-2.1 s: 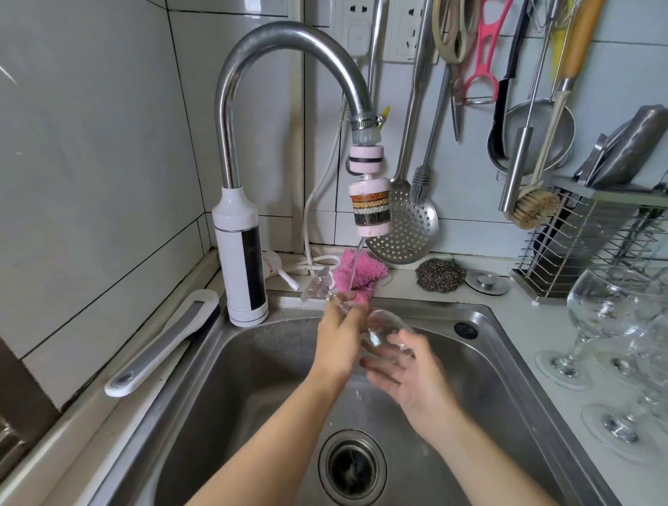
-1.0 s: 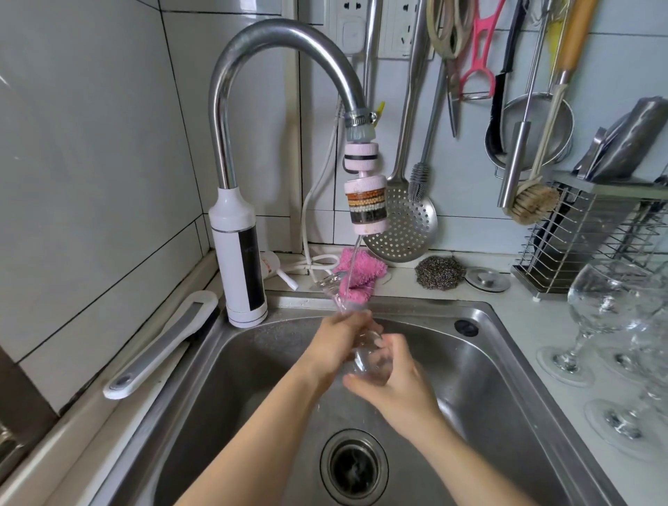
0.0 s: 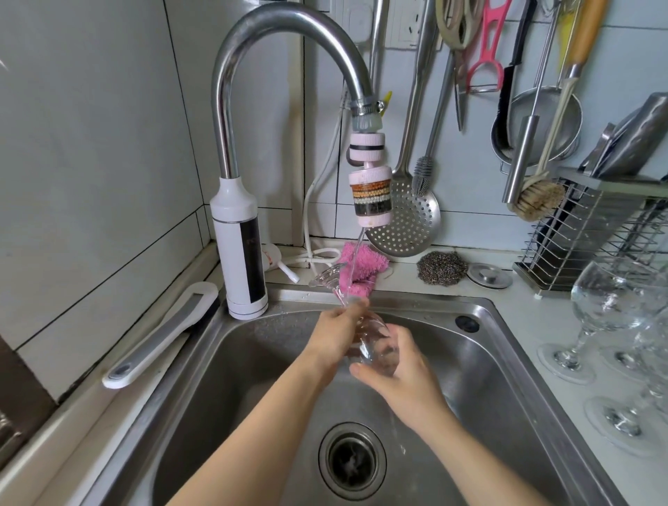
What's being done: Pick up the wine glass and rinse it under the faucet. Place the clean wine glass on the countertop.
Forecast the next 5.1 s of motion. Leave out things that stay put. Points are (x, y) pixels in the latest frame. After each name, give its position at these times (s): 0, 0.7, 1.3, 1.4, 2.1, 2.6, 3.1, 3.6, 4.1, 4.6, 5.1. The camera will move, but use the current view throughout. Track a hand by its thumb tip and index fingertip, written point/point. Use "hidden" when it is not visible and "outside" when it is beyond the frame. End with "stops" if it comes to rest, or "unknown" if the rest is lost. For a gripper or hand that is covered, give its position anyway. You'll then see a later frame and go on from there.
clear wine glass: (362, 328) (370, 348) (366, 352) (367, 352) (361, 353) (362, 353) (360, 354) (373, 369) (517, 373) hidden hidden
left hand: (365, 302)/(377, 323) (353, 280)/(379, 298) (353, 289)/(363, 296) (354, 297)/(359, 297) (346, 291)/(346, 295) (337, 307)/(343, 299) (307, 270)/(303, 265) (383, 324)/(368, 308) (417, 356)/(437, 365) (542, 491)/(525, 475) (526, 505)/outside
right hand: (349, 370)/(373, 331) (364, 402)/(377, 356) (362, 402)/(373, 343) (366, 404)/(372, 344) (355, 404)/(367, 345) (363, 409)/(374, 354) (360, 414)/(372, 355) (360, 433)/(372, 375) (494, 392)/(549, 326) outside outside

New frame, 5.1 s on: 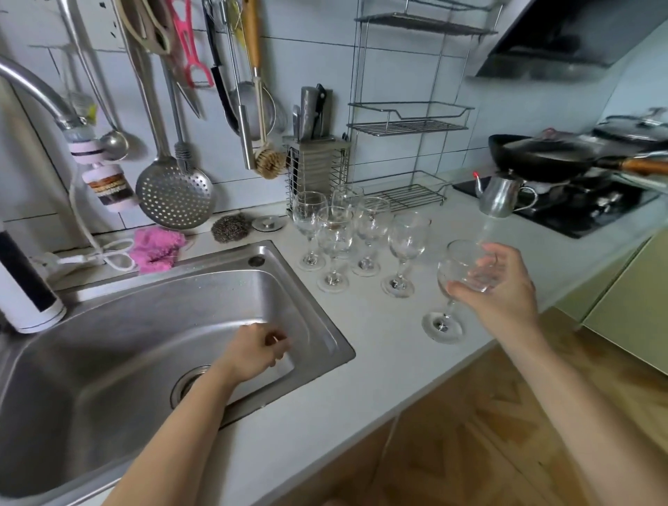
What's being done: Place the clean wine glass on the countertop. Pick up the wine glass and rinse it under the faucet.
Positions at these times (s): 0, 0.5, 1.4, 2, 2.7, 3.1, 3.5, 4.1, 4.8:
clear wine glass: (459, 285) (461, 279) (450, 272) (450, 272) hidden hidden hidden hidden hidden
clear wine glass: (405, 251) (405, 251) (403, 251) (295, 258) (140, 314) (175, 308) (173, 310) stops
left hand: (287, 342)/(283, 352) (286, 343)/(281, 351) (279, 337)/(276, 345) (248, 290)/(251, 288) (107, 270)/(103, 270) (103, 270)/(89, 253) (111, 279)/(95, 263) (114, 282)/(95, 264) (115, 289)/(95, 267)
right hand: (445, 284)/(478, 247) (444, 278)/(478, 243) (390, 244)/(407, 212) (281, 268)/(279, 205) (129, 334)/(149, 288) (150, 316)/(183, 277) (148, 316)/(181, 277) stops

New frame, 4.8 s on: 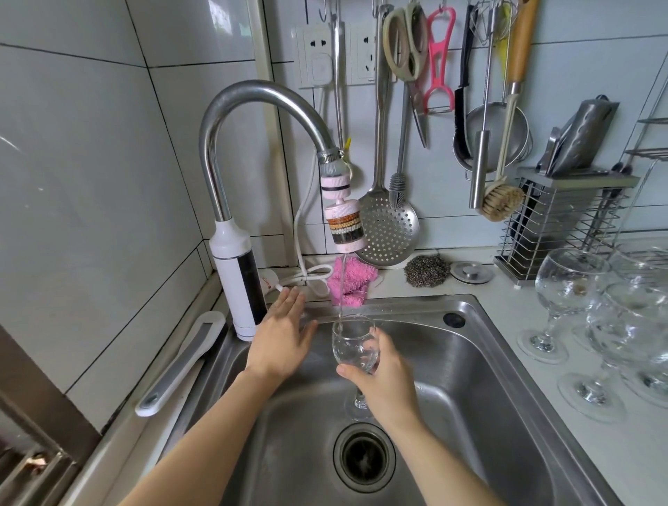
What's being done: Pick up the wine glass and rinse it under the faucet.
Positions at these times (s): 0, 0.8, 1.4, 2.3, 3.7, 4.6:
clear wine glass: (357, 360) (370, 353) (372, 342) (369, 340) (366, 348) (369, 349)
left hand: (312, 319)/(301, 291) (371, 369)/(355, 376) (361, 361)/(362, 362) (366, 363)/(359, 353) (369, 379)/(376, 364) (373, 375)/(373, 373)
right hand: (337, 366)/(370, 325) (360, 375)/(370, 322) (380, 353)/(381, 345) (383, 348)/(386, 350) (388, 363)/(390, 367) (382, 359)/(386, 354)

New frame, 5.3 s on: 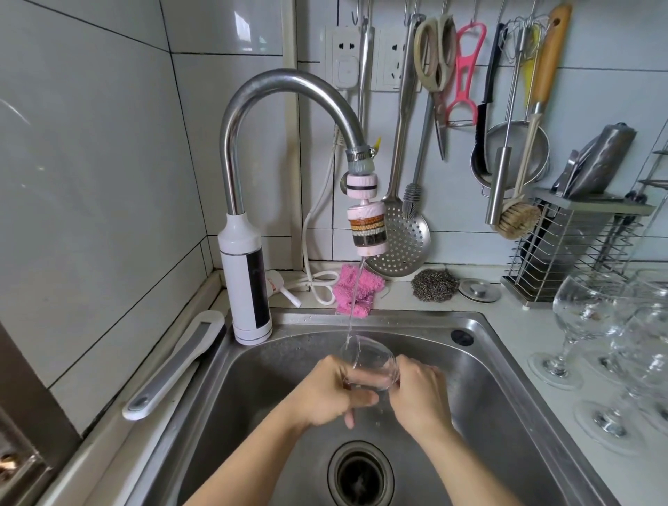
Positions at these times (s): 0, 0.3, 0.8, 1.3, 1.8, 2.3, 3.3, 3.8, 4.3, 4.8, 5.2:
left hand: (376, 399)/(390, 384) (371, 398)/(381, 383) (374, 393)/(379, 391) (376, 387)/(376, 386) (374, 381)/(370, 380) (369, 384)/(372, 377) (378, 387)/(378, 392) (374, 380)/(365, 381) (378, 387)/(377, 380) (378, 384)/(377, 389) (378, 383)/(376, 382)
right hand: (392, 374)/(387, 365) (383, 381)/(392, 376) (379, 380)/(391, 376) (381, 378)/(393, 367) (363, 380)/(389, 366) (363, 383)/(385, 364) (363, 396)/(384, 368) (365, 385)/(382, 363) (362, 389)/(378, 364) (367, 397)/(371, 360) (366, 397)/(385, 367)

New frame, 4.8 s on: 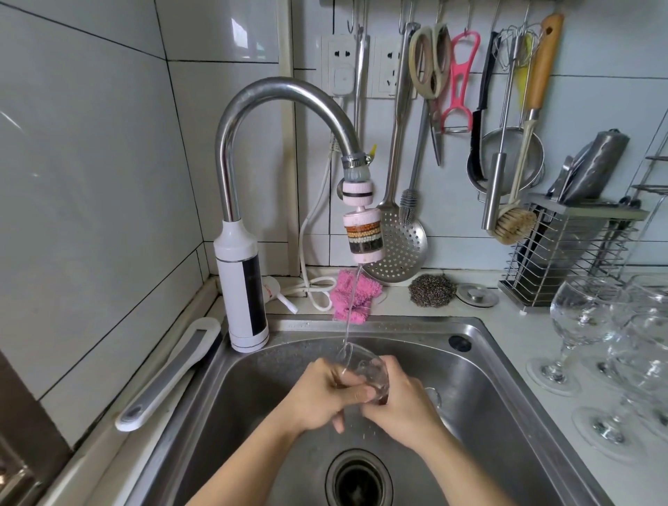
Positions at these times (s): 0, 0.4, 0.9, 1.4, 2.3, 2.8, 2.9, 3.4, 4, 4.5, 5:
left hand: (376, 392)/(375, 396) (375, 391)/(374, 389) (368, 379)/(368, 390) (371, 390)/(363, 391) (360, 379)/(355, 387) (341, 349)/(347, 372) (338, 366)/(351, 388) (338, 361)/(351, 379) (346, 357)/(358, 371) (339, 370)/(359, 379) (344, 362)/(357, 380)
right hand: (365, 404)/(369, 366) (363, 405)/(383, 374) (368, 403)/(374, 376) (362, 405)/(382, 369) (364, 413)/(373, 374) (367, 403)/(379, 368) (365, 407)/(378, 369) (360, 402)/(374, 373) (372, 405)/(385, 370) (360, 411)/(370, 363) (357, 404)/(370, 355)

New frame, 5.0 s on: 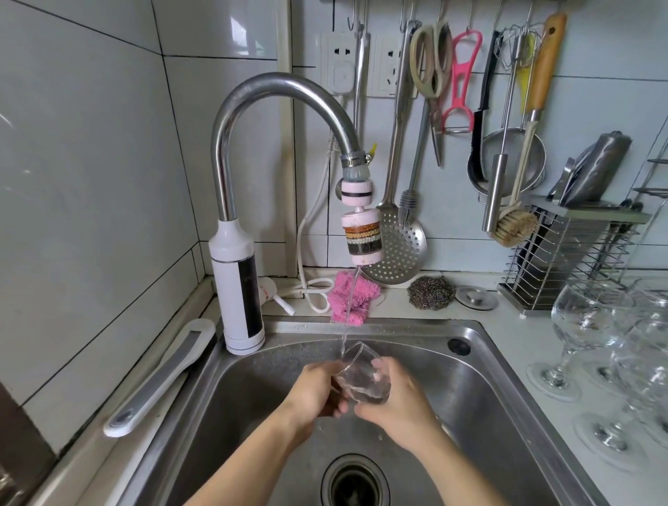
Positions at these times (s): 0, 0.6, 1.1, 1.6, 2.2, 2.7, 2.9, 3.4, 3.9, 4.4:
left hand: (341, 365)/(354, 384) (346, 366)/(356, 378) (344, 369)/(354, 380) (344, 368)/(355, 379) (345, 368)/(359, 370) (342, 355)/(358, 376) (351, 356)/(357, 367) (352, 360)/(360, 372) (350, 370)/(363, 373) (341, 372)/(355, 372)
right hand: (355, 409)/(368, 358) (362, 409)/(371, 370) (358, 414)/(366, 373) (350, 411)/(370, 372) (346, 412)/(372, 372) (342, 423)/(364, 385) (350, 413)/(369, 379) (344, 420)/(374, 380) (350, 420)/(378, 381) (351, 420)/(367, 366)

